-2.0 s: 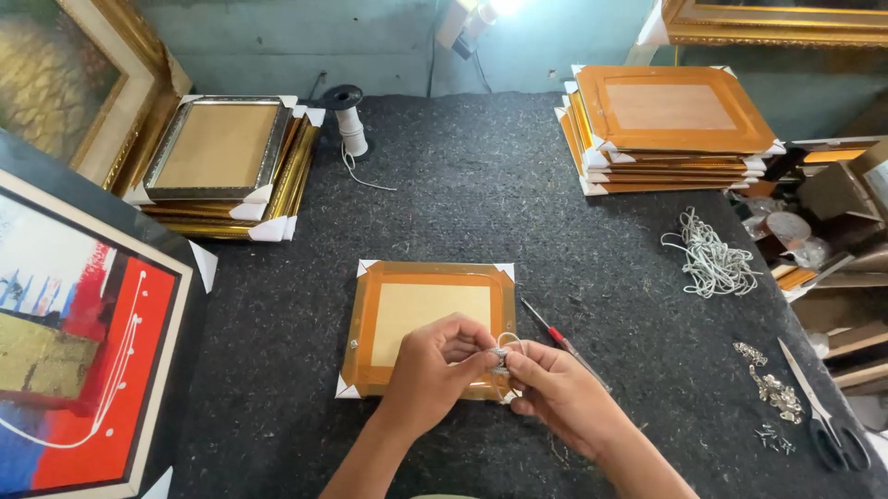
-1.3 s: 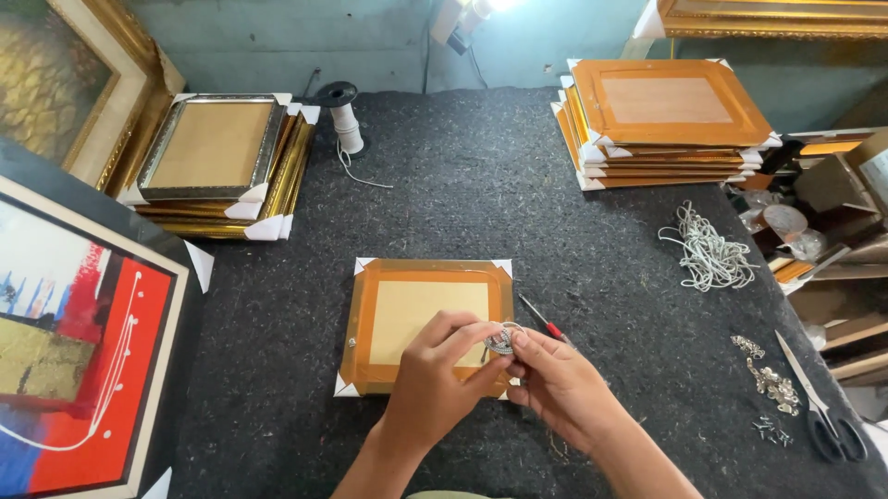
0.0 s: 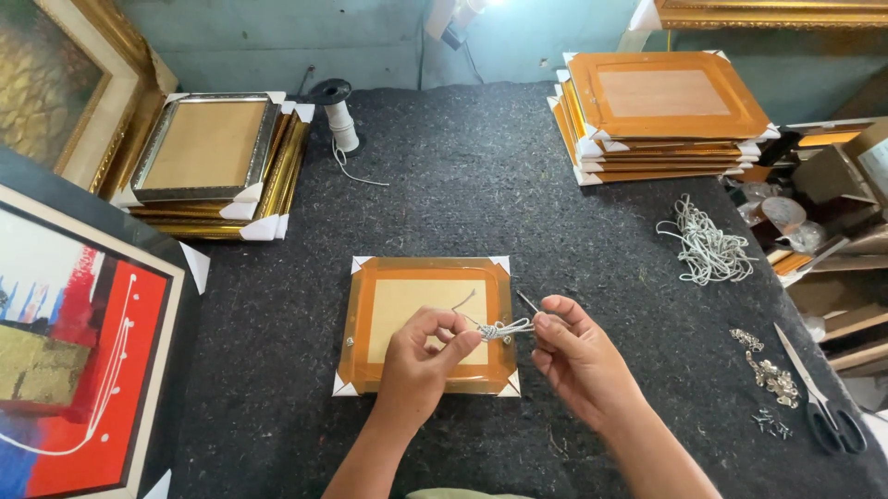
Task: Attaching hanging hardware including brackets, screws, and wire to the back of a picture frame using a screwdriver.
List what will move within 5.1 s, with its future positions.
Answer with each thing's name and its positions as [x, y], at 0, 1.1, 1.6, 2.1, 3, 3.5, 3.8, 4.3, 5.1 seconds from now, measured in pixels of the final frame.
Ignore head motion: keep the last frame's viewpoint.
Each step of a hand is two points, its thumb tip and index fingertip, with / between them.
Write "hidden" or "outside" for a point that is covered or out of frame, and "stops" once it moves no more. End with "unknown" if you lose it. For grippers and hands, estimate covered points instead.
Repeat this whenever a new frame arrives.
small bundle of white cord: [499, 330] [683, 354] [771, 254] hidden hidden hidden hidden hidden hidden
screwdriver with clear handle and red collar: [533, 306] [533, 306] [533, 306] [533, 306] [558, 334] [585, 345] [583, 346] [577, 344] [554, 323]
left hand: [478, 333]/[474, 340] [507, 373]/[502, 370] [605, 359]/[595, 359] unknown
right hand: [540, 320]/[547, 306] [687, 345]/[680, 343] [789, 258]/[770, 257] [630, 330]/[618, 319] [572, 356]/[576, 333] [610, 351]/[622, 340] [605, 348]/[616, 338] [595, 347]/[606, 335] [563, 314]/[564, 312]

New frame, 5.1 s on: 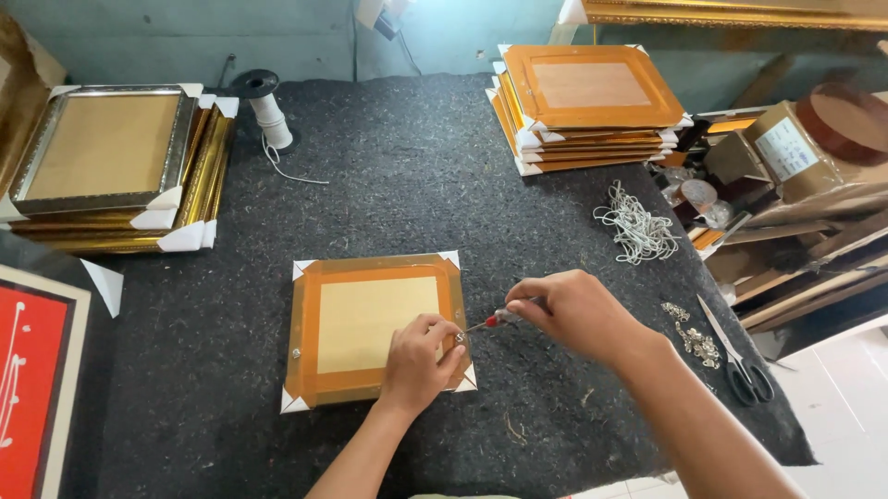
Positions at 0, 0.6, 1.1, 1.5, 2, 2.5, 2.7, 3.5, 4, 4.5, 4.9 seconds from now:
right hand: [510, 308]/[510, 305] [503, 296]/[516, 298] [504, 307]/[509, 306] [499, 303]/[505, 285] [500, 294]/[509, 302] [501, 274]/[519, 292] [500, 287]/[509, 302] [513, 289]/[528, 313] [515, 324]/[496, 320] [515, 286]/[516, 283] [507, 322]/[511, 300]

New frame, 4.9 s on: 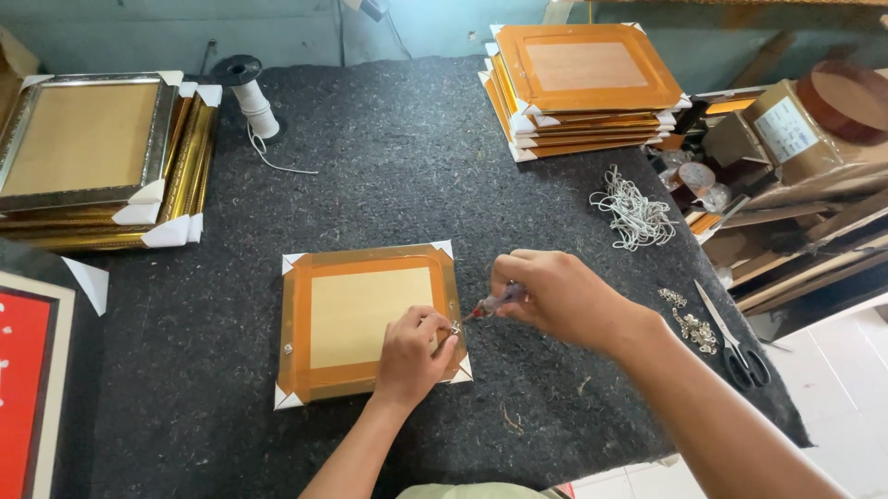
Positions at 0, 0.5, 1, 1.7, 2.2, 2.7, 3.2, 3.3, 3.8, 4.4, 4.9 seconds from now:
right hand: [501, 314]/[505, 292] [495, 278]/[512, 293] [510, 313]/[506, 308] [501, 290]/[495, 272] [491, 291]/[502, 274] [500, 301]/[490, 275] [489, 308]/[489, 271] [492, 282]/[512, 265] [506, 311]/[513, 297] [485, 276]/[505, 290] [528, 327]/[515, 318]

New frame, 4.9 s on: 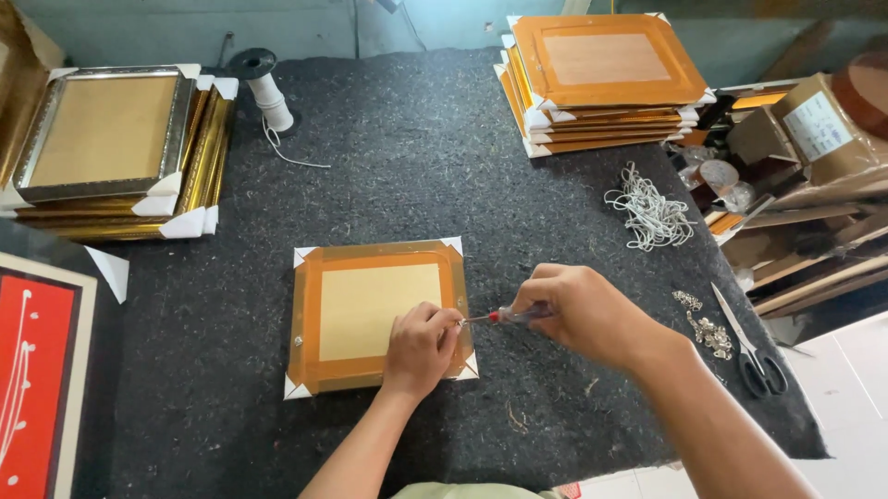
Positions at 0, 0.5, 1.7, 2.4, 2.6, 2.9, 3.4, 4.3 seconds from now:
screwdriver with clear handle and red collar: [506, 315] [502, 305] [502, 304] [510, 303] [506, 306] [506, 306] [533, 323] [556, 321]
right hand: [535, 327]/[522, 318] [510, 284]/[512, 279] [519, 311]/[516, 285] [523, 282]/[528, 281] [536, 314]/[523, 299] [541, 319]/[494, 285] [565, 334]/[546, 318] [472, 329]/[469, 322]

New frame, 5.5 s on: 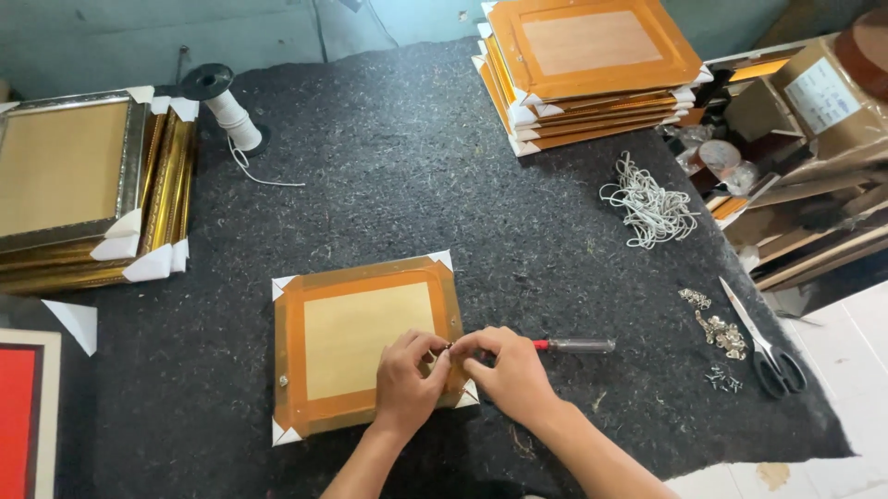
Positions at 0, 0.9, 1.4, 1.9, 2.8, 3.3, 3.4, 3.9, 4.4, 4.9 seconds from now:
small metal D-ring hanger: [447, 348] [512, 396] [552, 381] [572, 381] [578, 373] [499, 419] [481, 429] [464, 422] [486, 415] [479, 411]
left hand: [448, 352]/[446, 355] [512, 399]/[513, 398] [553, 387]/[553, 384] [574, 385]/[570, 383] [576, 374]/[583, 382] [482, 411]/[481, 436] [469, 416]/[466, 443] [461, 415]/[444, 420] [487, 430]/[458, 458] [487, 426]/[452, 461]
right hand: [468, 362]/[454, 356] [603, 358]/[596, 350] [535, 352]/[551, 349] [695, 359]/[690, 367] [683, 376]/[679, 363] [510, 450]/[513, 419] [489, 448]/[493, 421] [477, 426]/[489, 403] [502, 404]/[533, 397] [496, 399]/[529, 399]

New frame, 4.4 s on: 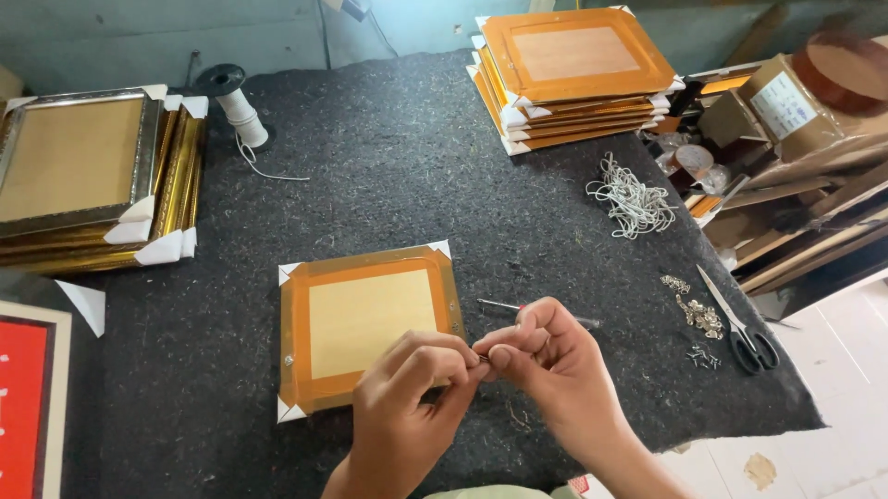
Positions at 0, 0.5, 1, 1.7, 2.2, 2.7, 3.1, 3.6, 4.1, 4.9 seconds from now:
small metal D-ring hanger: [483, 358] [477, 354] [472, 352] [474, 344] [471, 343] [468, 341] [465, 340] hidden hidden [475, 337]
left hand: [484, 363]/[460, 386] [485, 363]/[454, 389] [480, 366]/[451, 388] [478, 353]/[457, 376] [468, 347]/[453, 360] [469, 345]/[446, 376] [460, 348]/[432, 356] [463, 359]/[438, 367] [462, 356]/[435, 368] [466, 343]/[428, 346]
right hand: [497, 353]/[525, 348] [491, 349]/[522, 347] [486, 350]/[528, 354] [483, 333]/[524, 343] [481, 326]/[505, 320] [480, 327]/[503, 310] [481, 322]/[479, 315] [469, 335]/[467, 328] [469, 333]/[467, 329] [486, 331]/[464, 326]

